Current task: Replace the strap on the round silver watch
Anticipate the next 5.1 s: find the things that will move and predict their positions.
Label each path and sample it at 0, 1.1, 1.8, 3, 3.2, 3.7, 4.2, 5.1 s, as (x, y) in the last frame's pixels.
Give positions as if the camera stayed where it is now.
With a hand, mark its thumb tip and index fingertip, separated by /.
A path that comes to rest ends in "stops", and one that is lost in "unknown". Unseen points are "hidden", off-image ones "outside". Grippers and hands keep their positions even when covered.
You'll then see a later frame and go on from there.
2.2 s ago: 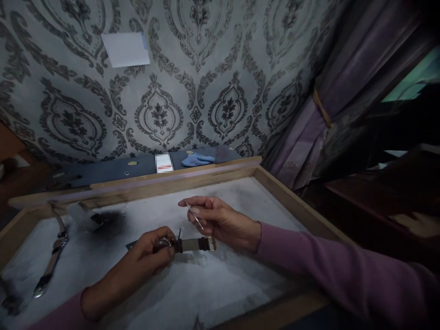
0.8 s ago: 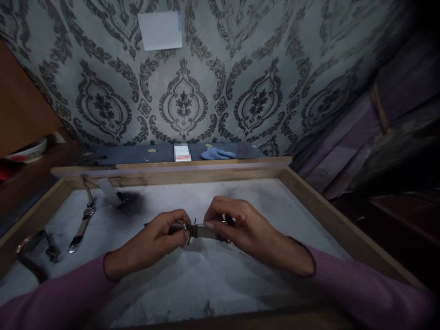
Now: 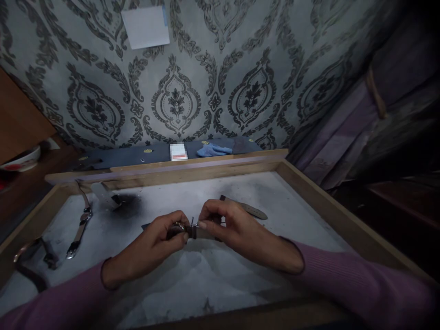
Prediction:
thin metal tool: (221, 221) hidden hidden hidden hidden (198, 227) hidden hidden
right hand: (199, 223)/(202, 231) (199, 226)/(204, 237) (199, 230)/(199, 243) (200, 231)/(204, 245) (200, 229)/(202, 242) (200, 228)/(203, 243) (199, 229)/(206, 244) (200, 233)/(212, 246)

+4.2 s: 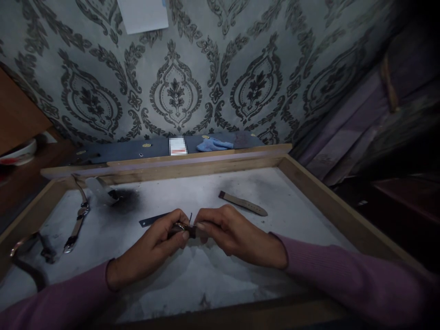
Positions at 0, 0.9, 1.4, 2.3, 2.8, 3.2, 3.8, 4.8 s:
thin metal tool: hidden hidden hidden (193, 227) (201, 222) (204, 225) stops
left hand: (191, 232)/(187, 237) (192, 234)/(188, 237) (191, 234)/(188, 238) (190, 232)/(185, 236) (189, 228)/(185, 231) (191, 232)/(186, 236) (191, 233)/(187, 238) (187, 240)/(181, 238)
right hand: (197, 226)/(204, 241) (198, 229)/(210, 243) (197, 229)/(204, 242) (198, 228)/(198, 242) (192, 232)/(197, 235) (192, 235)/(203, 240) (189, 232)/(200, 237) (194, 232)/(203, 237)

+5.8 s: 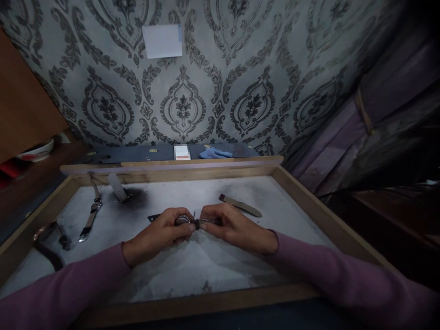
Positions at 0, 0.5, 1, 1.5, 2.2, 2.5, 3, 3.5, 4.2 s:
thin metal tool: (209, 220) (206, 214) (203, 209) (203, 213) (198, 215) hidden hidden hidden hidden
right hand: (200, 227)/(208, 232) (194, 226)/(205, 231) (201, 211)/(198, 205) (200, 217)/(201, 218) (200, 216)/(197, 224) (200, 216)/(195, 226) (200, 218)/(194, 226) (199, 218)/(192, 226) (198, 220)/(195, 230)

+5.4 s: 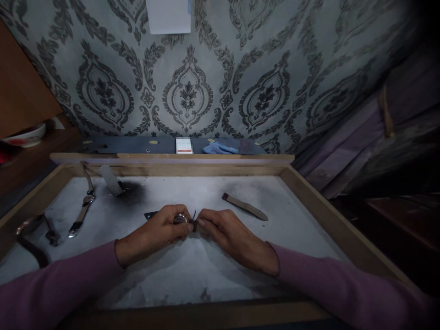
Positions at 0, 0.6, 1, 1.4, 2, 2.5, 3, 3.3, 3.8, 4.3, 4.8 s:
right hand: (198, 221)/(203, 236) (202, 222)/(208, 240) (204, 222)/(211, 240) (204, 221)/(210, 239) (206, 221)/(213, 240) (207, 225)/(216, 240) (208, 226)/(212, 241) (209, 228)/(211, 242) (208, 228)/(211, 244) (211, 228)/(212, 243) (209, 225)/(215, 240)

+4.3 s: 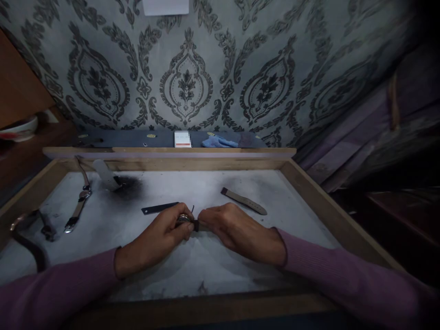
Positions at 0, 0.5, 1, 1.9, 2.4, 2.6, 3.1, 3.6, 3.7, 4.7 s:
left hand: (194, 226)/(192, 227) (197, 222)/(192, 223) (197, 220)/(191, 224) (197, 217)/(192, 216) stops

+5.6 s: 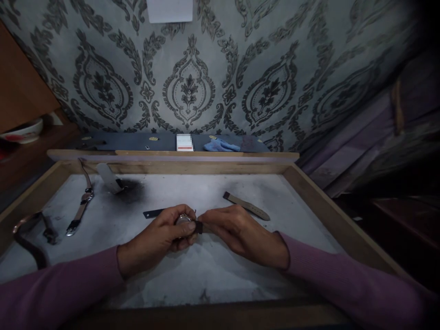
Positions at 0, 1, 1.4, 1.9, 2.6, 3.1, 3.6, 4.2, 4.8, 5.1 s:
right hand: (206, 223)/(204, 236) (205, 224)/(202, 235) (204, 223)/(202, 233) (206, 222)/(203, 233) (207, 221)/(197, 226) (206, 217)/(201, 218) (207, 217)/(199, 219) (205, 217)/(200, 220) (205, 215)/(207, 220) (205, 215)/(206, 221)

